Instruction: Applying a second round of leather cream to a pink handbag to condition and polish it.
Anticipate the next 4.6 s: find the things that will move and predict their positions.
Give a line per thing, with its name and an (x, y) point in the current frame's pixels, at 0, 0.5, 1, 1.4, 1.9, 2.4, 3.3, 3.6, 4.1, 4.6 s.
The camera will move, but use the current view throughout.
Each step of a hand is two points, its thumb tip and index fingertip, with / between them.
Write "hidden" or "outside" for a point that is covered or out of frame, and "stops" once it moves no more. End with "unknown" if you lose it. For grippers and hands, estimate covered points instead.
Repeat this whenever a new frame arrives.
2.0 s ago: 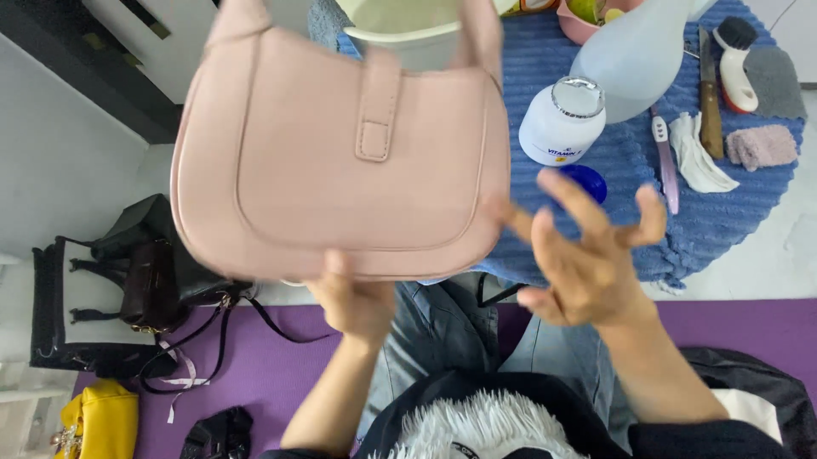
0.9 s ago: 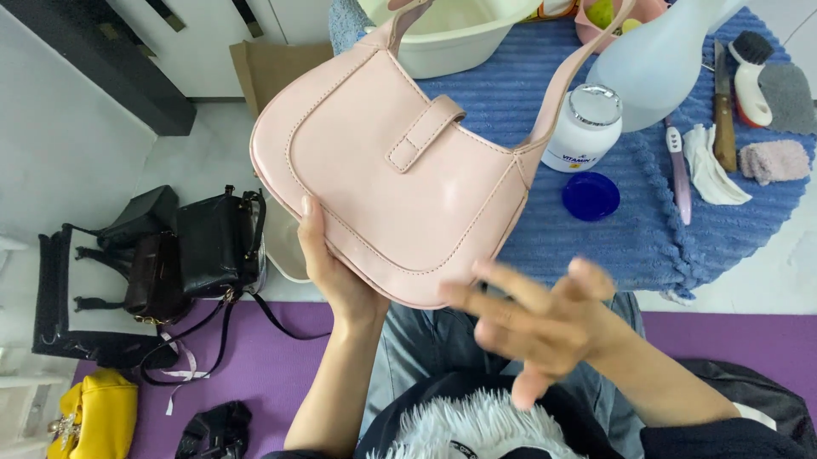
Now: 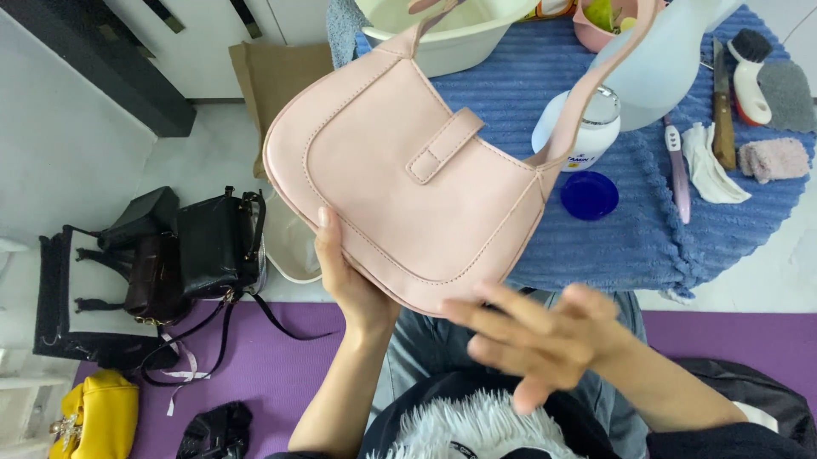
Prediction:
pink leather handbag: (406, 191) (406, 188) (426, 243) (389, 216) (384, 192) (406, 185) (418, 185) (422, 185) (419, 184) (415, 187)
left hand: (322, 214)/(340, 169) (370, 266)/(375, 221) (352, 268)/(357, 216) (323, 248)/(319, 211) (322, 231)/(308, 194) (343, 234)/(324, 199) (348, 240)/(333, 202) (350, 241)/(335, 203) (337, 252)/(311, 206) (339, 243)/(312, 203)
right hand: (517, 375)/(481, 344) (518, 241)/(511, 172) (561, 225)/(520, 153) (573, 154)/(594, 126) (577, 166)/(569, 127) (512, 285)/(510, 206) (526, 282)/(537, 190) (511, 343)/(504, 294) (555, 316)/(553, 226) (506, 333)/(524, 254)

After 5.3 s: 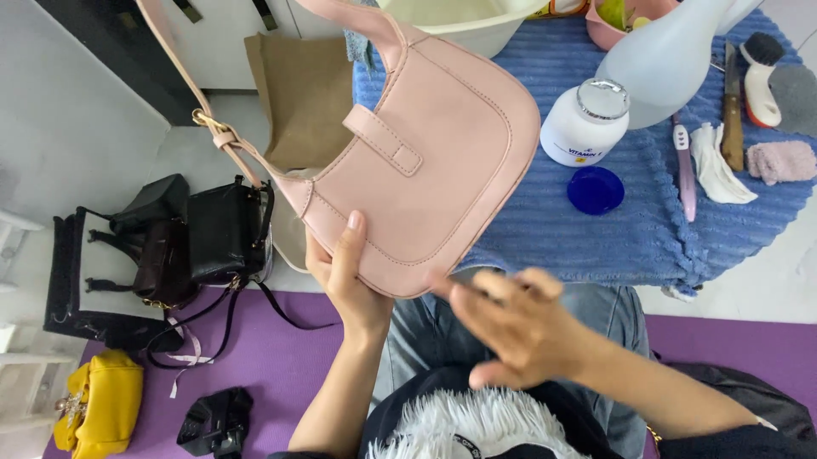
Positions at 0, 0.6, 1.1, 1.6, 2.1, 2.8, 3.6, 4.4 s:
pink leather handbag: (421, 171) (428, 180) (431, 195) (440, 215) (449, 236) (452, 274) (447, 259) (436, 234)
left hand: (355, 216)/(342, 186) (349, 224)/(342, 186) (347, 223)/(350, 189) (350, 220)/(367, 198) (352, 229)/(367, 213) (365, 239)/(386, 225) (360, 228)/(383, 215) (345, 228)/(364, 208)
right hand: (478, 376)/(462, 287) (490, 362)/(473, 294) (499, 226)/(550, 317) (604, 323)/(572, 256) (653, 282)/(626, 171) (706, 311)/(588, 211) (624, 393)/(542, 281) (593, 337)/(554, 240)

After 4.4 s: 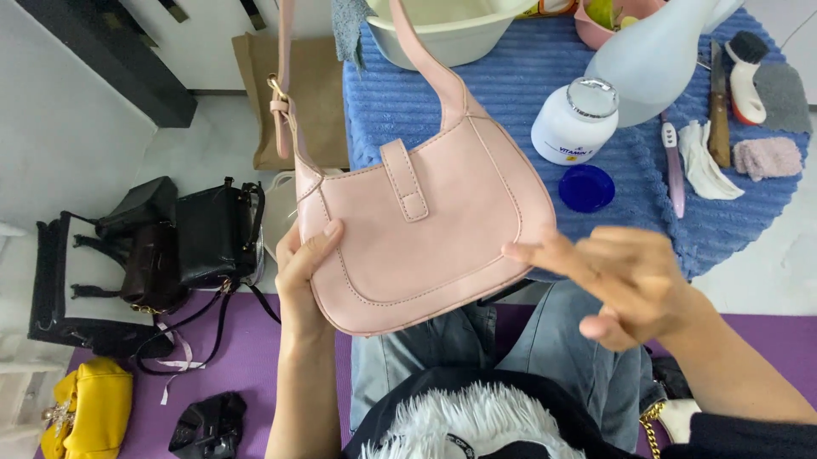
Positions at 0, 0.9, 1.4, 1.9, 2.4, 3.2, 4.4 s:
pink leather handbag: (426, 232) (425, 224) (401, 182) (409, 173) (413, 161) (430, 181) (416, 167)
left hand: (335, 227)/(353, 206) (327, 229)/(345, 206) (313, 224)/(296, 190) (327, 235)/(303, 187) (334, 228)/(313, 184) (341, 229)/(336, 194) (334, 236)/(316, 193)
right hand: (584, 333)/(544, 237) (575, 295)/(560, 199) (517, 293)/(536, 184) (515, 287)/(525, 198) (484, 340)/(462, 246) (576, 221)/(584, 139) (451, 362)/(458, 303)

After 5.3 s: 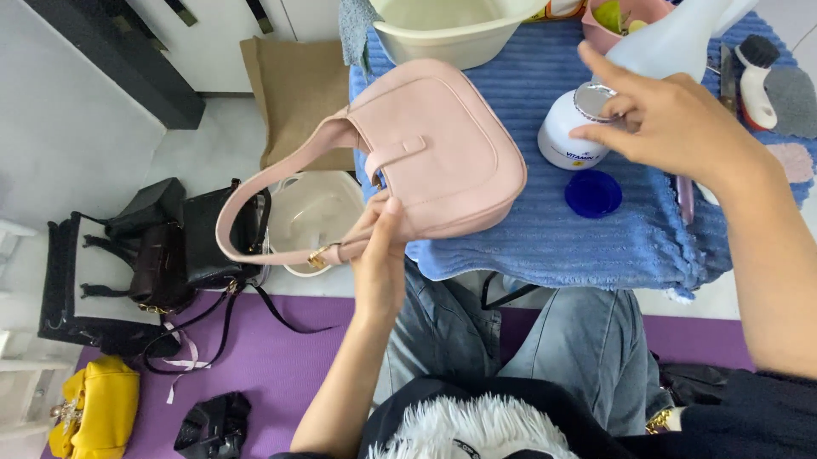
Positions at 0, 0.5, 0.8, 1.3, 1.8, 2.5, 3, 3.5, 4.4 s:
pink leather handbag: (437, 153) (446, 151) (441, 148) (440, 148) (455, 146) (458, 147) (413, 138) (395, 138) (415, 135)
left hand: (392, 204)/(408, 196) (422, 219)/(436, 206) (414, 227)/(430, 210) (419, 239)/(413, 269) (428, 253)/(430, 227) (456, 248)/(455, 214) (422, 250)/(418, 212) (411, 246)/(403, 204) (442, 250)/(428, 208)
right hand: (586, 134)/(587, 44) (539, 248)/(553, 186) (534, 277)/(558, 212) (550, 280)/(560, 195) (534, 326)/(548, 231) (506, 324)/(523, 230) (588, 119)/(610, 43) (604, 152)/(615, 93) (483, 309)/(519, 211)

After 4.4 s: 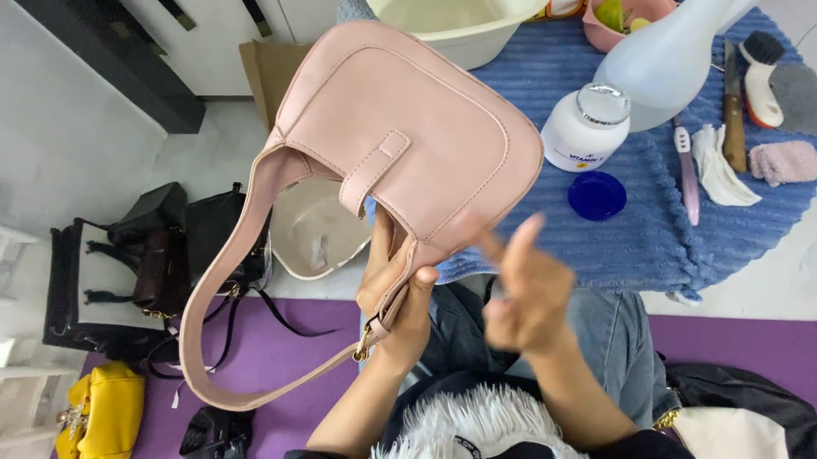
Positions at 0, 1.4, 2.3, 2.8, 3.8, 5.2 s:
pink leather handbag: (411, 143) (393, 137) (409, 133) (427, 139) (446, 154) (437, 156)
left hand: (441, 258)/(426, 216) (420, 273)/(415, 230) (422, 281)/(422, 236) (429, 296)/(436, 244) (412, 296)/(433, 251) (349, 233)/(377, 194)
right hand: (482, 318)/(517, 218) (497, 321)/(542, 201) (482, 340)/(526, 245) (521, 307)/(572, 223) (554, 295)/(590, 225) (539, 261)/(544, 196)

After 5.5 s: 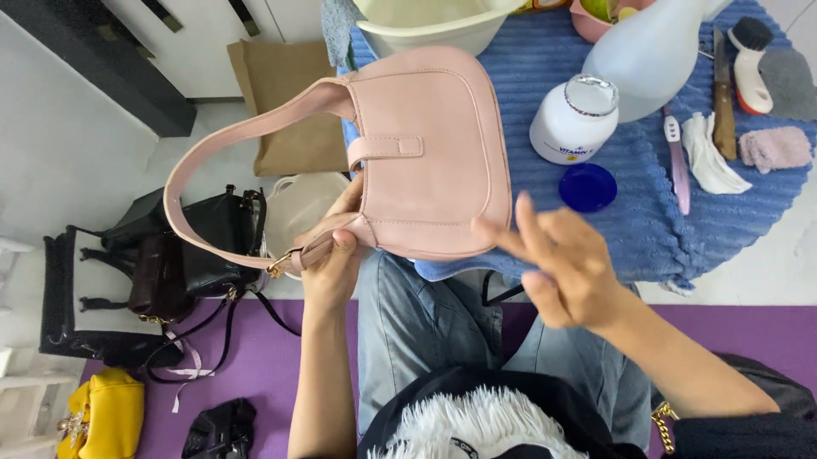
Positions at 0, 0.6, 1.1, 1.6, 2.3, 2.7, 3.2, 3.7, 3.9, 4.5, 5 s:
pink leather handbag: (429, 153) (431, 154) (439, 157) (443, 159) (444, 159) (433, 163) (433, 159) (442, 159) (438, 169) (441, 178) (439, 182)
left hand: (344, 233)/(369, 198) (349, 237)/(372, 222) (397, 278)/(412, 253) (404, 284)/(420, 260) (432, 293)/(437, 255) (420, 276)/(427, 249) (411, 273)/(420, 243) (392, 276)/(411, 242) (356, 266)/(382, 238) (330, 241)/(366, 223) (328, 243)/(364, 225)
right hand: (529, 252)/(511, 213) (515, 299)/(503, 233) (566, 285)/(573, 207) (595, 289)/(612, 208) (447, 357)/(492, 272) (501, 302)/(559, 222) (522, 271)/(586, 206) (535, 304)/(561, 233) (552, 285)/(565, 196) (529, 309)/(488, 251) (549, 250)/(525, 181)

